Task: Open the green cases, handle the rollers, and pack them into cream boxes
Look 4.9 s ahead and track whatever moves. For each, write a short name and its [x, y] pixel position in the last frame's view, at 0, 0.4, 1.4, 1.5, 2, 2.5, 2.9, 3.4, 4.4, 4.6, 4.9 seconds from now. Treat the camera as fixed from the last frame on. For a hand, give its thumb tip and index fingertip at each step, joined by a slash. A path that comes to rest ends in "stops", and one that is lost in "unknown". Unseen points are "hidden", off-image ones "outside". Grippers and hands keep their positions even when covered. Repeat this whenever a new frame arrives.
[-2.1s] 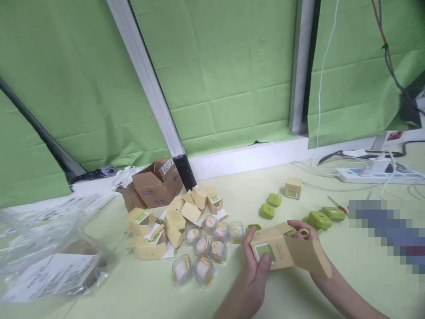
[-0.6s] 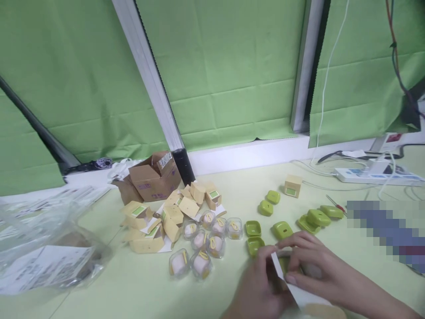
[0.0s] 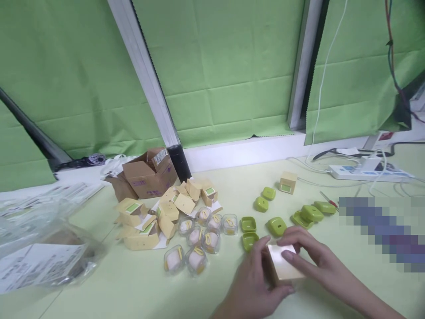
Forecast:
cream box with green label: [284, 265] [285, 267] [302, 191] [301, 188] [305, 190] stops
green case cover: [250, 241] [250, 241] [250, 241] [257, 256] [257, 258] [260, 259] [266, 252] [265, 250] [266, 249] [269, 248] [277, 249]
clear plastic case: [230, 224] [230, 224] [230, 224] [230, 224] [230, 214] [304, 224] [295, 236] [294, 240] [292, 249] stops
white roller: [230, 223] [230, 223] [230, 223] [230, 223] [230, 213] [304, 224] [295, 235] [298, 231] [306, 236] [302, 232] [302, 232]
yellow loop strap: hidden hidden hidden hidden hidden hidden hidden [299, 253] [299, 253] [313, 210] [305, 236]
left hand: [292, 297]/[267, 241] [294, 300]/[273, 244] [262, 266]/[252, 237] [263, 269]/[256, 243] [265, 273]/[257, 244] [267, 273]/[262, 252] [272, 264]/[265, 244] [273, 259]/[261, 239] [255, 239]/[263, 228] [259, 243]/[267, 235] [269, 246]/[274, 237]
right hand: [286, 253]/[281, 247] [286, 254]/[284, 255] [297, 185]/[302, 183] [285, 189]/[284, 185] [233, 215]/[229, 203] [302, 210]/[291, 223] [289, 237]/[286, 231] [294, 225]/[288, 225] [302, 231]/[308, 234] [316, 209]/[302, 214] [290, 236]/[287, 238]

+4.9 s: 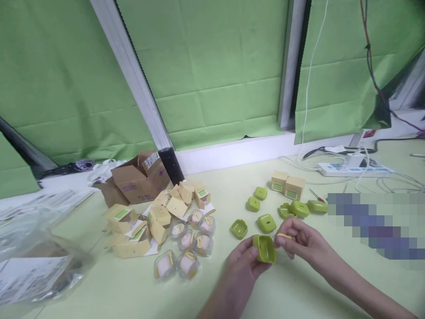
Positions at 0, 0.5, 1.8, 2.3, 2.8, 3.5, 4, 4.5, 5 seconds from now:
green case cover: [265, 249] [269, 252] [273, 267] [259, 246] [258, 245] [256, 247] [256, 250] [259, 261] [256, 257]
white roller: [290, 231] [290, 231] [290, 231] [290, 231] [291, 218] [266, 243] [261, 265] [259, 271] [257, 264]
yellow loop strap: [284, 237] [272, 250] [272, 265] [259, 246] [259, 247] hidden hidden hidden hidden
left hand: [257, 246]/[263, 237] [264, 255]/[268, 244] [268, 268]/[268, 264] [249, 245]/[255, 237] [251, 244]/[251, 230] [256, 250]/[252, 238] [252, 248]/[261, 254] [277, 282]/[267, 268] [275, 276]/[261, 263]
right hand: [277, 236]/[275, 237] [271, 251]/[268, 253] [276, 289]/[266, 254] [288, 233]/[275, 217] [290, 226]/[285, 214] [270, 252]/[264, 241] [272, 272]/[256, 256] [281, 285]/[271, 280] [275, 276]/[275, 282]

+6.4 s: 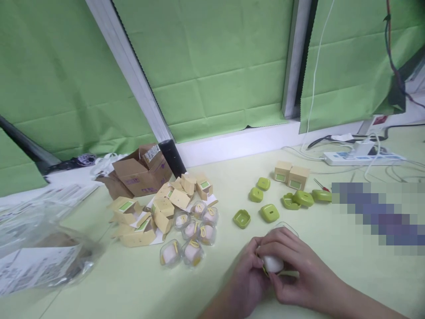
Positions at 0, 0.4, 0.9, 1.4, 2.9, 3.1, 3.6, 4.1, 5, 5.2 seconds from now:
green case cover: [267, 264] [266, 268] [271, 267] [265, 265] [265, 259] [264, 260] [266, 259] [274, 264] [288, 237] [288, 236]
clear plastic case: [287, 230] [287, 230] [287, 230] [287, 230] [287, 230] [287, 230] [287, 230] [286, 236] [283, 247] [284, 247]
left hand: [264, 267]/[267, 251] [266, 272]/[271, 250] [268, 275]/[270, 258] [265, 278]/[271, 256] [279, 274]/[270, 251] [276, 281]/[271, 253] [279, 274]/[272, 250] [250, 238]/[262, 236] [285, 258]/[279, 238] [286, 258]/[276, 229]
right hand: [275, 269]/[258, 259] [272, 271]/[255, 261] [276, 272]/[268, 275] [269, 273]/[262, 270] [286, 267]/[277, 270] [286, 272]/[274, 274] [285, 268]/[277, 268] [283, 274]/[272, 247] [287, 243]/[275, 225] [287, 243]/[273, 225]

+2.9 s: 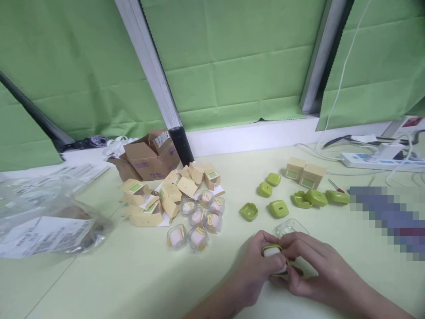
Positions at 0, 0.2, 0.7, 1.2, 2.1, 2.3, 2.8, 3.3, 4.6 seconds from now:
green case cover: [272, 252] [271, 253] [274, 251] [284, 258] [297, 233] [297, 232] [295, 235] [295, 239] [314, 202]
clear plastic case: [292, 230] [292, 230] [292, 230] [290, 234] [288, 241] [288, 240] [288, 244] [287, 246] [301, 193]
white roller: [273, 255] [273, 259] [273, 255] [282, 260] hidden hidden hidden hidden hidden
yellow loop strap: hidden hidden hidden hidden hidden [301, 229] [298, 231] hidden [331, 200]
cream box with green label: [212, 178] [212, 178] [212, 178] [212, 178] [212, 178] [212, 178] [212, 178] [212, 178] [288, 228]
left hand: [287, 267]/[278, 245] [284, 274]/[279, 247] [288, 268]/[280, 243] [260, 230]/[271, 229] [291, 253]/[286, 233] [292, 253]/[284, 224] [295, 255]/[288, 233] [300, 271]/[289, 234] [314, 263]/[278, 201]
right hand: [294, 262]/[286, 263] [293, 266]/[282, 267] [294, 262]/[287, 262] [290, 268]/[282, 241] [296, 238]/[283, 220] [295, 238]/[282, 220] [297, 241]/[283, 221] [302, 250]/[277, 227] [325, 194]/[308, 184]

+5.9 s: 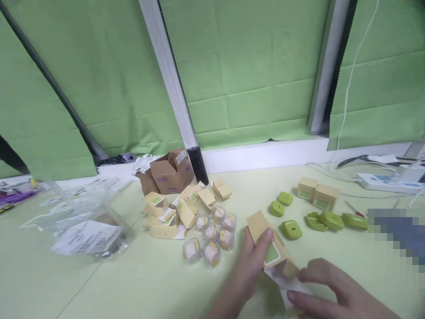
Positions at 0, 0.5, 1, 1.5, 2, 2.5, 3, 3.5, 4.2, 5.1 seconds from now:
cream box with green label: [273, 253] [278, 255] [291, 262] [302, 265] [303, 272] [301, 268] [267, 187] stops
green case cover: [259, 229] [259, 229] [259, 229] [259, 229] [259, 229] [259, 229] [259, 229] [259, 229] hidden [259, 219]
clear plastic case: [225, 238] [225, 238] [225, 238] [225, 238] [225, 238] [225, 238] [223, 237] [226, 239] [282, 245] [274, 253]
pale pink roller: [225, 237] [225, 237] [225, 237] [225, 237] [225, 237] [225, 237] [224, 237] [227, 238] [301, 258] [310, 248]
left hand: [268, 232]/[262, 220] [271, 238]/[263, 228] [292, 257]/[272, 230] [312, 295]/[291, 258] [316, 303]/[290, 256] [313, 301]/[287, 249] [228, 242]/[216, 223] [226, 250]/[223, 227] [269, 244]/[282, 229] [266, 227]/[260, 209]
right hand: [308, 310]/[291, 296] [302, 284]/[282, 272] [304, 269]/[294, 244] [308, 255]/[296, 245] [295, 246]/[294, 258] [320, 293]/[290, 244] [263, 180]/[263, 174] [280, 260]/[273, 259] [297, 236]/[293, 236] [297, 233]/[293, 233]

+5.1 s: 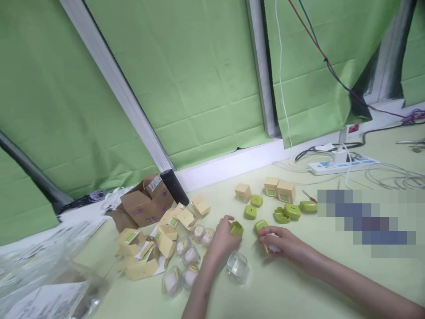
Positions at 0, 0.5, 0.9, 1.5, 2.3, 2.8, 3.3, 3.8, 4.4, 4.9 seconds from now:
green case cover: [236, 229] [244, 234] [256, 250] [258, 244] [259, 251] [274, 272] [249, 236] [255, 250] [254, 263] [261, 271]
pale pink roller: [274, 246] [286, 242] [282, 246] [285, 247] [289, 246] [284, 243] [279, 240] [264, 248] [260, 259] [267, 268]
yellow loop strap: [265, 246] [264, 221] [255, 243] [259, 239] [258, 249] [257, 261] [243, 250] hidden hidden hidden
left hand: [240, 237]/[235, 219] [238, 240]/[242, 226] [246, 241]/[251, 232] [251, 241]/[257, 235] [252, 245]/[252, 250] [263, 262]/[255, 265] [241, 235]/[244, 226] [245, 238]/[255, 236] [250, 242]/[261, 244] [255, 251]/[266, 253]
right hand: [261, 236]/[260, 237] [264, 223]/[269, 227] [259, 245]/[261, 249] [266, 245]/[262, 248] [269, 256]/[258, 225] [280, 285]/[253, 259] [276, 221]/[266, 219] [268, 258]/[258, 238] [263, 265]/[246, 250] [269, 269]/[245, 258]

